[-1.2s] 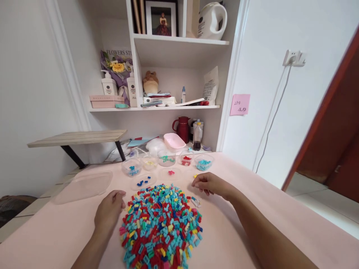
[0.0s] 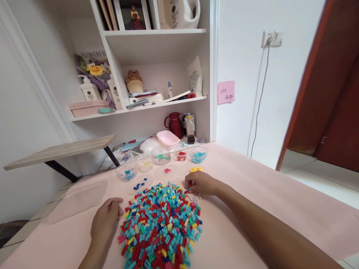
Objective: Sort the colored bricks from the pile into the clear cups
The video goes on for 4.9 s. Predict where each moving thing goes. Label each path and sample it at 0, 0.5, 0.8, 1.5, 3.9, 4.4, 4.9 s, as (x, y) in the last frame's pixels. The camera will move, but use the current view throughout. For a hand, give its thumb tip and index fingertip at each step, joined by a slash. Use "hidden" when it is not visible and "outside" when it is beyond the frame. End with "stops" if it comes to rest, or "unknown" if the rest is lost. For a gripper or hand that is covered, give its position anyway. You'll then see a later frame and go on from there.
small blue brick: (187, 189) (187, 190) (169, 180) (126, 168) hidden hidden hidden
small red brick: hidden hidden hidden hidden (184, 188) (183, 186) (184, 146)
right hand: (191, 193)/(188, 190) (191, 192)/(190, 190) (173, 180)/(171, 182) (128, 167)/(128, 169) (187, 189)/(185, 190) (187, 186)/(185, 188) (184, 147)/(184, 146)

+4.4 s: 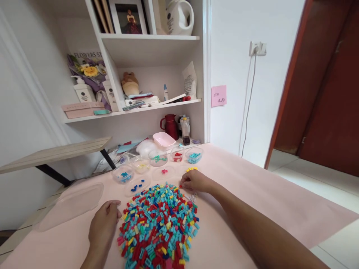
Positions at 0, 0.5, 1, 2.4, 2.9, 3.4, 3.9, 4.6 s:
small red brick: (181, 186) (181, 148) hidden hidden hidden hidden hidden hidden
small blue brick: hidden hidden hidden hidden (181, 191) (170, 184) (129, 160) hidden
right hand: (184, 186)/(183, 188) (180, 148)/(180, 148) (183, 157)/(182, 158) (188, 193)/(182, 191) (186, 192)/(183, 192) (173, 184)/(172, 186) (131, 161)/(130, 156) (173, 175)/(171, 178)

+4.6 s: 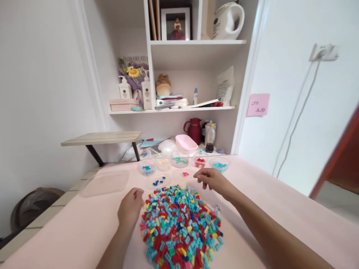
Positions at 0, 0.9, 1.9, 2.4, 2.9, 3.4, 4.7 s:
small turquoise brick: hidden hidden hidden (195, 195) (196, 191) (228, 156) hidden
right hand: (198, 177)/(195, 180) (200, 192)/(192, 189) (201, 190)/(196, 189) (201, 197)/(195, 196) (199, 192)/(195, 192) (227, 155)/(225, 152) (221, 204)/(213, 199)

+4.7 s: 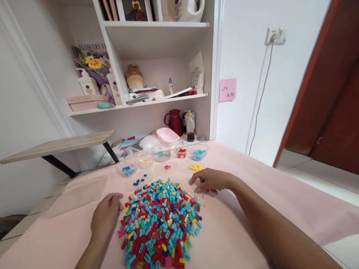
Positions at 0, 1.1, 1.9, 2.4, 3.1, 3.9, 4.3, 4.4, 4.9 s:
right hand: (198, 191)/(192, 187) (189, 179)/(185, 180) (185, 182)/(178, 182) (186, 184)/(178, 181) (186, 186)/(177, 184) (183, 184)/(175, 184) (186, 186)/(181, 185) stops

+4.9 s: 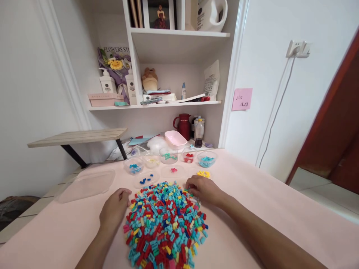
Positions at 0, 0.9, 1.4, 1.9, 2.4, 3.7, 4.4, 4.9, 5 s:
small green brick: hidden (183, 188) (188, 181) (172, 157) hidden hidden hidden hidden hidden
small turquoise brick: hidden hidden hidden hidden hidden (186, 189) (189, 177) (187, 187) (187, 188)
right hand: (192, 191)/(187, 190) (190, 190)/(184, 191) (190, 182)/(187, 181) (177, 145)/(178, 139) (193, 178)/(190, 179) (191, 191)/(186, 191) (192, 179)/(189, 181) (191, 186)/(188, 189) (191, 184)/(188, 187)

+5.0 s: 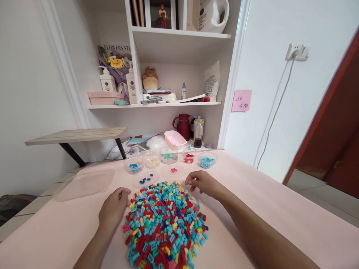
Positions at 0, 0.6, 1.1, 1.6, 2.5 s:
small turquoise brick: (186, 187) (186, 188) (190, 180) (208, 145) hidden
right hand: (190, 184)/(187, 187) (191, 191)/(186, 190) (193, 182)/(191, 182) (206, 145)/(206, 145) (193, 197)/(186, 195)

